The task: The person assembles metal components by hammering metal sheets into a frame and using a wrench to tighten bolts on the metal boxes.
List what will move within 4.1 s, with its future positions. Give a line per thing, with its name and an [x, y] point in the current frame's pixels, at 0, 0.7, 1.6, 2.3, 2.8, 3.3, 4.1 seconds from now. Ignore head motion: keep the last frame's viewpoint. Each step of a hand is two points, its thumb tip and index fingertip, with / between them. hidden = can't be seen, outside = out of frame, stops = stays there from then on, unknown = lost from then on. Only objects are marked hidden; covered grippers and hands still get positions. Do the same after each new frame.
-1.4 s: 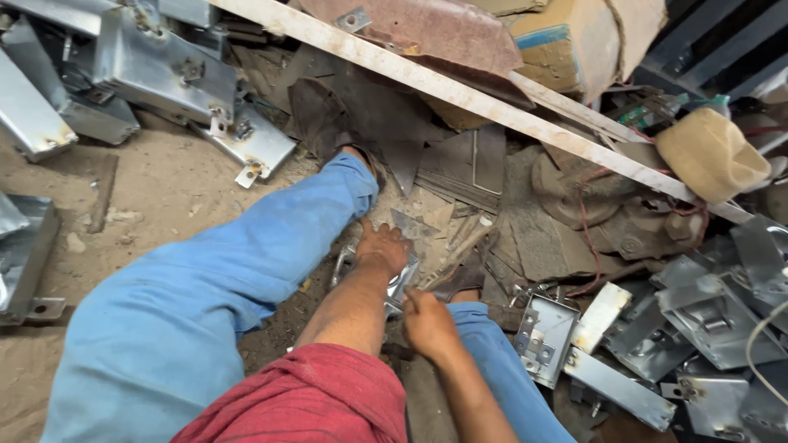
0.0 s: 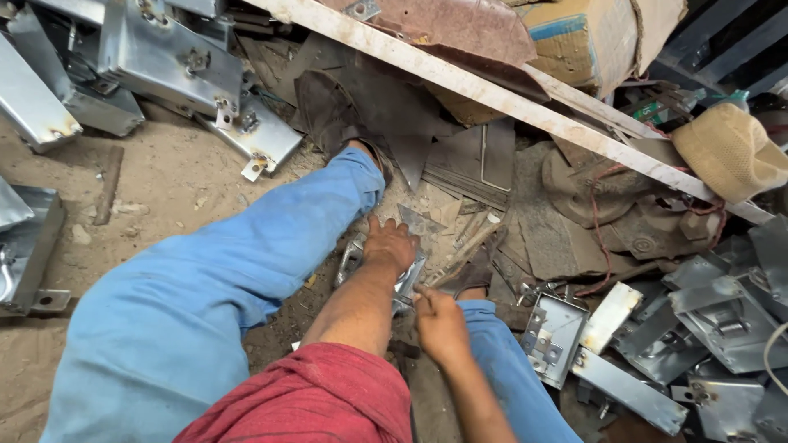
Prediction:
steel open-end wrench: [408, 299] [380, 311] [426, 339] [500, 296] [481, 299] [493, 329] [461, 332]
shiny metal latch box: [392, 276] [393, 272] [391, 289] [388, 293] [392, 288] [394, 306] [404, 301]
left hand: [409, 247]/[413, 242] [401, 249]/[421, 242] [405, 338]/[408, 273] [374, 353]/[379, 334] [385, 348]/[384, 341] [399, 274]/[404, 273] [400, 325]/[418, 252]
right hand: [420, 299]/[416, 287] [372, 346]/[391, 313] [434, 363]/[436, 343] [502, 349]/[515, 315] [484, 341]/[492, 307] [504, 354]/[505, 331] [477, 350]/[474, 328]

